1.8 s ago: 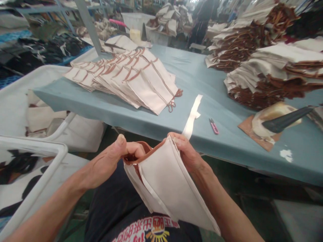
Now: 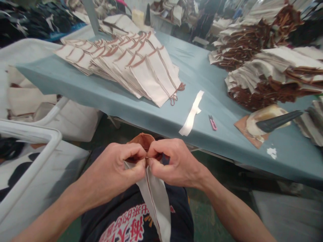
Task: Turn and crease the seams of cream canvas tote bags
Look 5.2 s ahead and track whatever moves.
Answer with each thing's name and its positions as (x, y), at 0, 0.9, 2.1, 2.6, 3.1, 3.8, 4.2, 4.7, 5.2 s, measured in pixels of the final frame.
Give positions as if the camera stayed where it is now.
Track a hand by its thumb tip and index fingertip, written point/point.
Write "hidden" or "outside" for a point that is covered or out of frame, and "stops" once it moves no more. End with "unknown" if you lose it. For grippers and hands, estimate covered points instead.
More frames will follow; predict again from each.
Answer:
cream canvas bag with brown lining: (154, 192) (154, 177) (147, 153) (158, 151) (168, 149) (172, 145) (169, 148) (175, 147) (170, 147)
white fabric strip: (193, 113) (193, 113) (193, 113) (193, 113) (193, 113) (193, 110) (192, 112) (193, 111) (195, 104)
left hand: (142, 162)/(142, 172) (148, 156)/(138, 171) unknown
right hand: (153, 162)/(156, 166) (150, 156)/(153, 155) (152, 169)/(157, 171) unknown

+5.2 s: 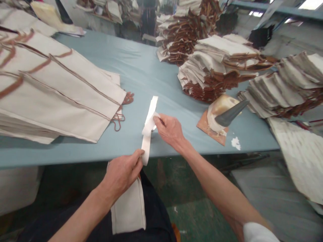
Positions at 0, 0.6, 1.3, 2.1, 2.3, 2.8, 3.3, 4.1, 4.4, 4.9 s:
cream canvas bag with brown lining: (127, 202) (126, 184) outside outside hidden hidden outside hidden hidden hidden
white fabric strip: (149, 121) (156, 65) (114, 193) outside hidden hidden outside outside hidden hidden
left hand: (138, 160)/(142, 156) (138, 160)/(144, 159) (121, 239)/(136, 209) outside unknown
right hand: (155, 117)/(157, 127) (162, 57)/(157, 63) (72, 223)/(97, 218) outside outside unknown

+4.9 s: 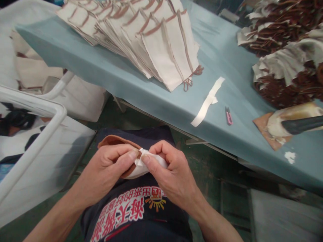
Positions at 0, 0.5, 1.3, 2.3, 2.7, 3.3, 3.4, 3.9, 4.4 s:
cream canvas bag with brown lining: (132, 159) (134, 157) (137, 157) (138, 168) (136, 172) (140, 166) (140, 165) (145, 174) (144, 178)
white fabric strip: (146, 159) (149, 158) (149, 156) (154, 188) (158, 189) (157, 206) (155, 204) (143, 205) (156, 215)
left hand: (139, 154)/(123, 174) (138, 151)/(126, 171) (135, 147)/(133, 164) (134, 161)/(139, 170) (140, 162)/(144, 171) (128, 161)/(138, 169) (127, 159)/(139, 165) (131, 161)/(147, 162) (129, 165)/(142, 157)
right hand: (142, 156)/(149, 165) (141, 154)/(147, 161) (138, 150)/(145, 153) (140, 163)/(144, 166) (147, 150)/(149, 154) (140, 165)/(154, 167) (141, 162)/(154, 165) (138, 168)/(148, 167) (136, 175)/(152, 173)

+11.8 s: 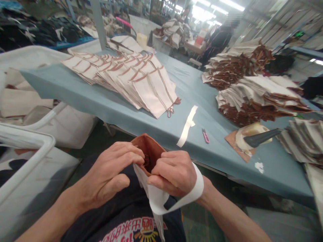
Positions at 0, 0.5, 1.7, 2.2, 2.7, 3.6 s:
cream canvas bag with brown lining: (150, 175) (146, 188) (90, 177) hidden hidden hidden
white fabric strip: (184, 200) (177, 191) hidden hidden hidden hidden
cream canvas bag with brown trim: (155, 91) (155, 91) (155, 91) (155, 91) (155, 91) (161, 101)
left hand: (130, 184)/(142, 170) (146, 170)/(132, 190) (95, 158)/(72, 176) unknown
right hand: (146, 184)/(157, 183) (136, 199)/(155, 174) unknown

